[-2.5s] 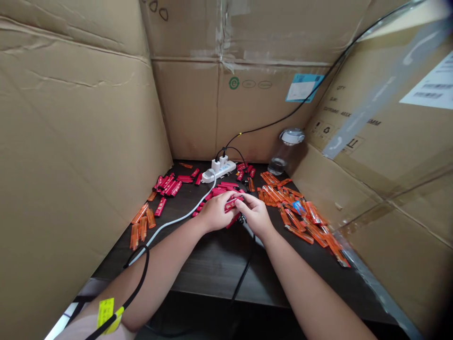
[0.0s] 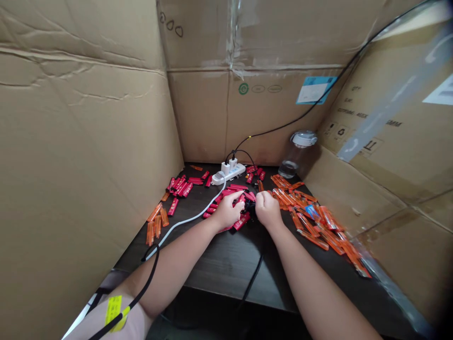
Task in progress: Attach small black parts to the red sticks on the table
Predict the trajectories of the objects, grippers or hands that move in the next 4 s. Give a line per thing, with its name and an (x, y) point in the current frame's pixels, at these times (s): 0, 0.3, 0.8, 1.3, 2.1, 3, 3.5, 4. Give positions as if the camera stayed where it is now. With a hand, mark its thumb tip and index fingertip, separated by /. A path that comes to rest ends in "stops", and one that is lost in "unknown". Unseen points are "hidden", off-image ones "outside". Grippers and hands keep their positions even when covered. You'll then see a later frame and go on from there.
left hand: (243, 202)/(242, 190) (241, 204)/(244, 202) (244, 203)/(244, 190) (248, 202)/(248, 194) (251, 208)/(253, 205) (235, 202)/(240, 200) (236, 204)/(242, 185) (247, 209)/(249, 194)
right hand: (258, 194)/(256, 201) (244, 202)/(245, 200) (244, 201)/(245, 201) (247, 202)/(247, 199) (248, 209)/(250, 209) (249, 195)/(252, 197) (248, 200)/(248, 197) (245, 204)/(241, 198)

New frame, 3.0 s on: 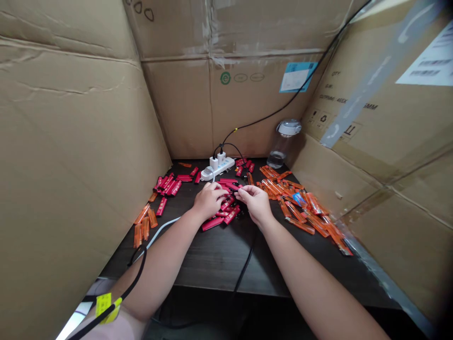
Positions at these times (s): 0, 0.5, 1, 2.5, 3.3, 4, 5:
left hand: (225, 197)/(229, 195) (225, 199)/(230, 179) (235, 203)/(237, 188) (236, 199)/(242, 190) (234, 194)/(234, 186) (239, 200)/(241, 197) (237, 201)/(239, 204)
right hand: (237, 189)/(241, 190) (235, 193)/(236, 191) (233, 198)/(229, 193) (240, 196)/(243, 205) (236, 194)/(237, 200) (240, 198)/(232, 193) (240, 199)/(233, 198)

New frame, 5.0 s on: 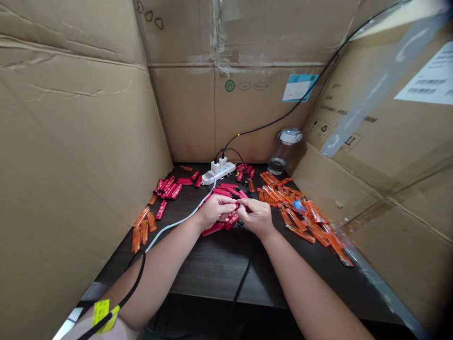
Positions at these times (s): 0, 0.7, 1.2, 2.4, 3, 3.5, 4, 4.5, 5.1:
handful of red sticks: (170, 190) (170, 190) (170, 190) (170, 190) (170, 190) (170, 190) hidden hidden (191, 189)
left hand: (238, 207)/(240, 210) (240, 216)/(241, 216) (236, 202)/(238, 197) (243, 209)/(237, 202) (231, 200)/(234, 197) (228, 203)/(232, 204) (181, 189)/(180, 181) (187, 195)/(186, 187) (191, 196)/(191, 190)
right hand: (241, 204)/(234, 203) (237, 213)/(238, 217) (243, 204)/(239, 202) (238, 208)/(241, 209) (248, 194)/(250, 197) (241, 193)/(244, 193) (246, 195)/(247, 195) (245, 196)/(244, 197) unknown

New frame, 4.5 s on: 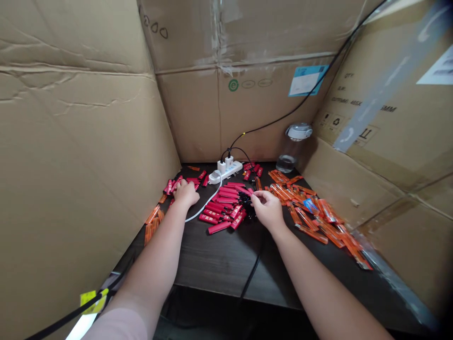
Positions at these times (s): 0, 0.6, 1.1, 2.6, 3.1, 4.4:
handful of red sticks: hidden (198, 188) (192, 180) (233, 198) (230, 201) (228, 200)
left hand: (194, 194)/(193, 187) (199, 195)/(199, 189) (198, 182)/(197, 177) (242, 199)/(242, 195) (245, 205)/(242, 196) (243, 207)/(240, 203)

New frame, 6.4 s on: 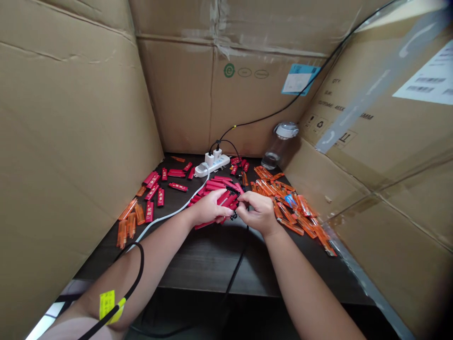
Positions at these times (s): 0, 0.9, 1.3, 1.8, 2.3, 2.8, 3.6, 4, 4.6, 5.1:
handful of red sticks: (226, 201) (223, 194) (223, 195) (225, 197) (221, 196) (222, 193) (228, 199) (226, 199) (230, 202) (220, 194)
left hand: (237, 213)/(233, 201) (235, 198)/(230, 189) (232, 199)/(232, 192) (235, 205)/(234, 197) (215, 199)/(224, 192) (228, 196)/(229, 188) (237, 206)/(239, 196) (233, 201)/(236, 190) (239, 206)/(243, 195) (227, 198)/(226, 196)
right hand: (241, 204)/(237, 205) (237, 194)/(235, 194) (235, 200)/(233, 197) (234, 203)/(239, 205) (244, 185)/(247, 187) (238, 193)/(237, 189) (234, 198)/(236, 199) (237, 196)/(232, 194) (244, 194)/(241, 203) (233, 193)/(231, 190)

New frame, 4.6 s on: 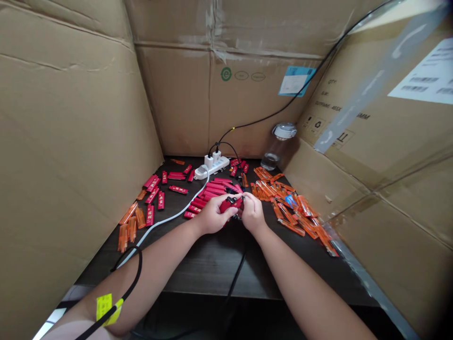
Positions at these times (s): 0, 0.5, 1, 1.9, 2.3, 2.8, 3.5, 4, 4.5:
handful of red sticks: (230, 204) (220, 196) (223, 197) (224, 202) (224, 206) (223, 206) (223, 206) (222, 205) (218, 207)
left hand: (239, 208)/(243, 197) (227, 200)/(226, 198) (237, 200)/(236, 195) (235, 205)/(236, 203) (234, 207)/(237, 203) (236, 207)/(237, 206) (235, 208)/(237, 206) (234, 206)/(235, 204) (225, 212)/(231, 209)
right hand: (244, 196)/(241, 205) (233, 195)/(231, 192) (236, 201)/(234, 197) (241, 201)/(239, 200) (241, 203)/(238, 202) (242, 203)/(237, 204) (239, 202)/(238, 206) (237, 200)/(239, 205) (245, 195)/(246, 202)

